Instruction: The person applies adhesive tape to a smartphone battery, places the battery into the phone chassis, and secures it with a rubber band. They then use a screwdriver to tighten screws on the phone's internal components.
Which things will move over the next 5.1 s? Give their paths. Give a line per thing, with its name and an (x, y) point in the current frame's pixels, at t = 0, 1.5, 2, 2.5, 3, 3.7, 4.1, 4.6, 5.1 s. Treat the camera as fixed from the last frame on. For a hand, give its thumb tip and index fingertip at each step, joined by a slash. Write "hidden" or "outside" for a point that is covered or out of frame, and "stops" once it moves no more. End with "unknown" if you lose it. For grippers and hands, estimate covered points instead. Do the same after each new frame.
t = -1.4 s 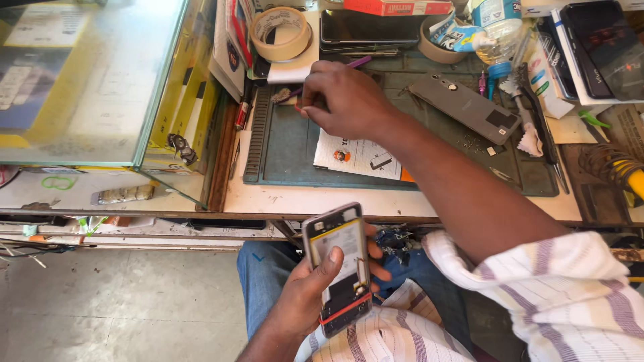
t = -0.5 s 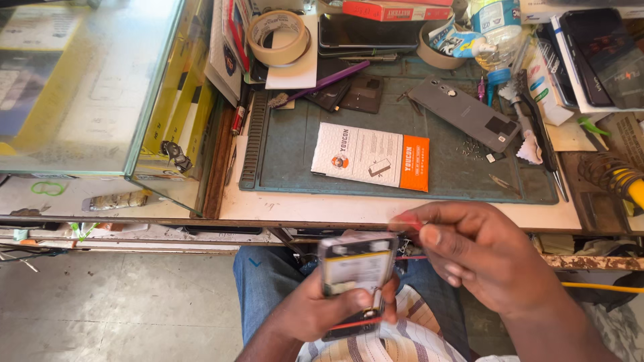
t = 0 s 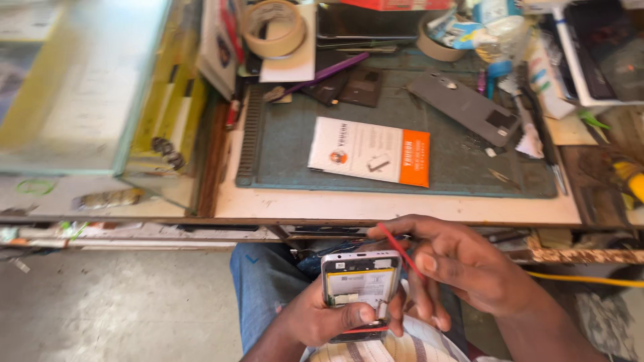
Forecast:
opened smartphone: (359, 295) (374, 298) (381, 305) (388, 302) (383, 295) (385, 300) (397, 307) (397, 145) (377, 143)
red rubber band: (399, 247) (381, 262) (389, 271) (398, 268) (392, 249) (394, 260) (402, 277) (449, 144) (420, 150)
left hand: (375, 312)/(395, 289) (393, 301)/(400, 294) (400, 319)/(413, 306) (406, 306)/(417, 296) (347, 241)/(420, 268) (355, 244)/(424, 270) (371, 254)/(424, 301) (365, 185)/(332, 117) (336, 163)/(326, 113)
right hand: (426, 253)/(377, 237) (414, 263)/(421, 245) (428, 273)/(407, 209) (424, 269)/(415, 254) (437, 260)/(434, 247) (432, 275)/(432, 265) (417, 282)/(402, 254) (451, 143)/(450, 113) (400, 184)/(418, 126)

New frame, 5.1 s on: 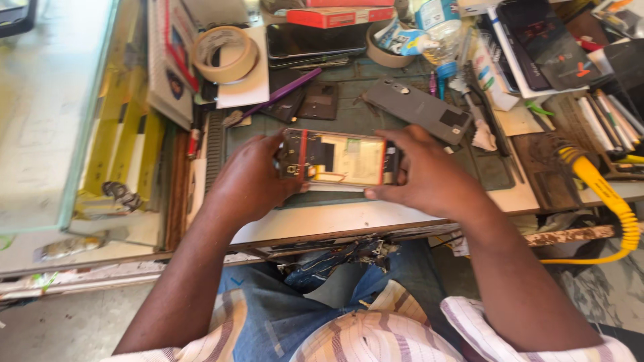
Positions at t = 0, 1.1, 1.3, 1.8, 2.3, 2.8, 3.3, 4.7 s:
opened smartphone: (340, 160) (343, 160) (342, 161) (347, 157) (358, 158) (359, 158) (377, 157) (377, 153)
red rubber band: (382, 163) (408, 151) stops
grey phone back cover: (418, 111) (422, 97) (395, 82) (361, 83) (372, 77) stops
blue screwdriver: (442, 87) (442, 87) (442, 87) (442, 87) (442, 87) (447, 89) (470, 104) (521, 109)
left hand: (301, 184)/(285, 134) (322, 193)/(308, 118) (322, 197)/(308, 122) (328, 193)/(311, 124) (338, 192)/(323, 127) (339, 192)/(324, 128) (356, 190)/(341, 127) (370, 109)/(372, 94)
right hand: (368, 199)/(380, 137) (428, 129)/(451, 107) (414, 120)/(424, 88) (409, 92)/(413, 69) (480, 102)/(484, 92) (451, 94)/(456, 86) (468, 128)/(473, 97) (499, 121)/(530, 100)

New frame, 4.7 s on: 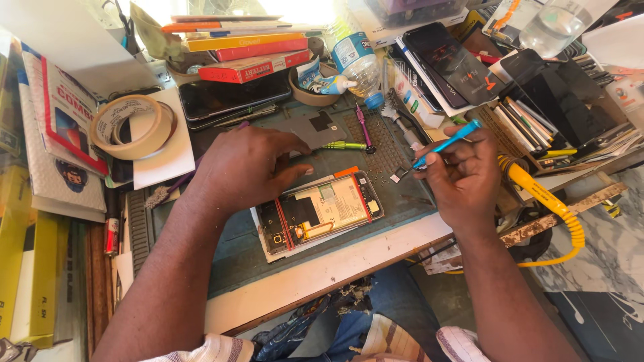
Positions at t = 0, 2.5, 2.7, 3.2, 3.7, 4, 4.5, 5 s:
blue screwdriver: (446, 145) hidden outside (455, 136) (441, 122) (399, 93) (363, 114) (363, 114)
silver screwdriver: (408, 136) (408, 136) (408, 136) (408, 136) (408, 136) (408, 136) (408, 128) (457, 140)
left hand: (305, 172)/(303, 155) (303, 174)/(300, 154) (304, 173)/(301, 154) (307, 175)/(304, 156) (337, 255)/(326, 180) (327, 249)/(322, 181) (317, 252)/(315, 178) (317, 253)/(311, 182)

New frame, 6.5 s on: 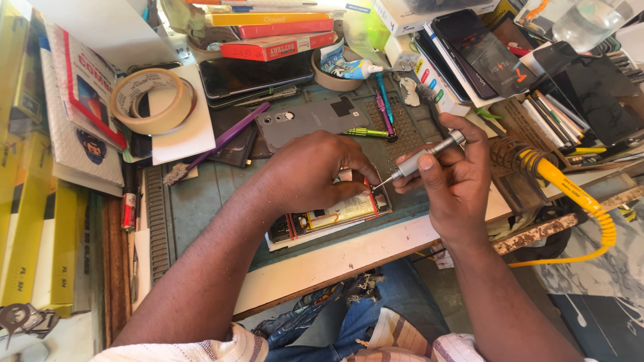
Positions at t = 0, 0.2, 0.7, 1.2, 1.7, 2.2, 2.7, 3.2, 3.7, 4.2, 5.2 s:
silver screwdriver: (423, 157) (422, 158) (413, 160) (412, 165) (396, 180) (304, 211) (285, 228) (294, 219) (297, 212) (329, 195) (330, 200)
left hand: (359, 194)/(373, 184) (363, 193)/(369, 185) (358, 188)/(365, 178) (355, 187)/(361, 177) (327, 186)/(321, 174) (280, 209)/(272, 189) (276, 207)/(273, 188) (278, 207)/(273, 187) (279, 207)/(276, 189) (282, 207)/(275, 187) (293, 150)/(291, 155)
right hand: (422, 156)/(443, 117) (422, 158)/(443, 119) (419, 160)/(447, 126) (416, 169)/(446, 139) (395, 187)/(429, 145) (315, 219)/(303, 174) (304, 237)/(283, 194) (307, 232)/(285, 186) (311, 228)/(288, 184) (331, 204)/(324, 154) (344, 240)/(315, 174)

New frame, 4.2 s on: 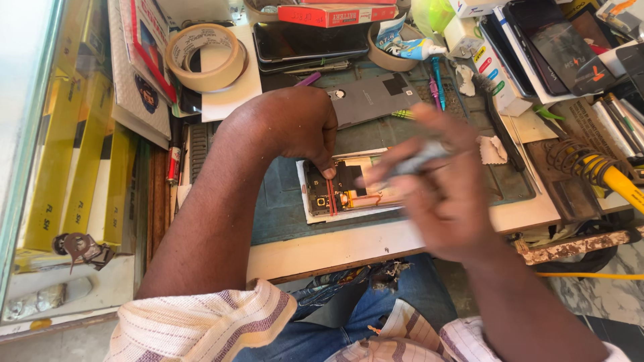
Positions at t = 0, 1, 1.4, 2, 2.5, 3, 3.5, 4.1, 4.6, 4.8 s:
opened smartphone: (360, 185) (368, 186) (412, 109) (471, 64) (500, 78) (505, 82) (502, 80) (402, 150) (370, 180) (377, 174)
red rubber band: hidden hidden hidden (490, 24) (525, 51) (532, 60) (528, 58) (455, 129) (414, 168) (414, 168)
silver screwdriver: (411, 164) (384, 175) (450, 102) hidden hidden hidden hidden (441, 134) (485, 120) (538, 103)
left hand: (326, 178)/(320, 158) (348, 121)/(341, 127) outside (452, 167)/(399, 11) (451, 175)/(429, 5) (446, 178)/(432, 10) (444, 178)/(430, 9) outside (385, 163)/(370, 116) (378, 223)/(364, 149)
right hand: (390, 179)/(394, 125) (386, 220)/(364, 149) (437, 157)/(400, 91) (483, 112)/(436, 47) (503, 136)/(462, 54) (506, 139)/(465, 56) (506, 140)/(463, 52) (431, 206)/(403, 119) (455, 144)/(446, 120) (520, 108)/(507, 99)

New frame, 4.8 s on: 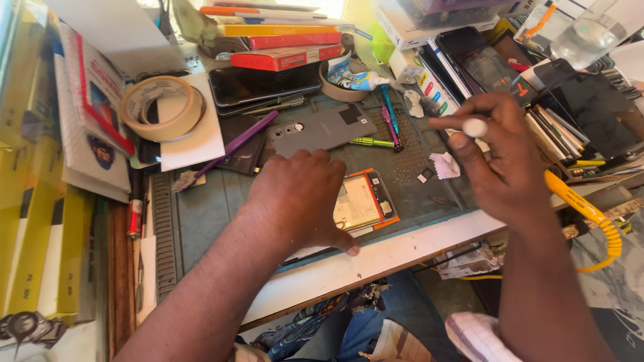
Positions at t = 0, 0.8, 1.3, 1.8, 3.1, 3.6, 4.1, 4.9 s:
silver screwdriver: (471, 129) (442, 146) (447, 140) (330, 164) (285, 153) (293, 150) (290, 157) (292, 157)
left hand: (349, 254)/(327, 184) (352, 240)/(333, 187) (348, 231)/(328, 185) (285, 205)/(288, 198) (256, 201)/(253, 196) (273, 207)/(273, 207) (273, 201)/(275, 204) (274, 202)/(273, 206)
right hand: (456, 135)/(445, 127) (423, 158)/(451, 115) (431, 146)/(473, 97) (320, 182)/(321, 121) (276, 165)/(273, 117) (283, 160)/(283, 116) (279, 167)/(279, 125) (279, 165)/(283, 128)

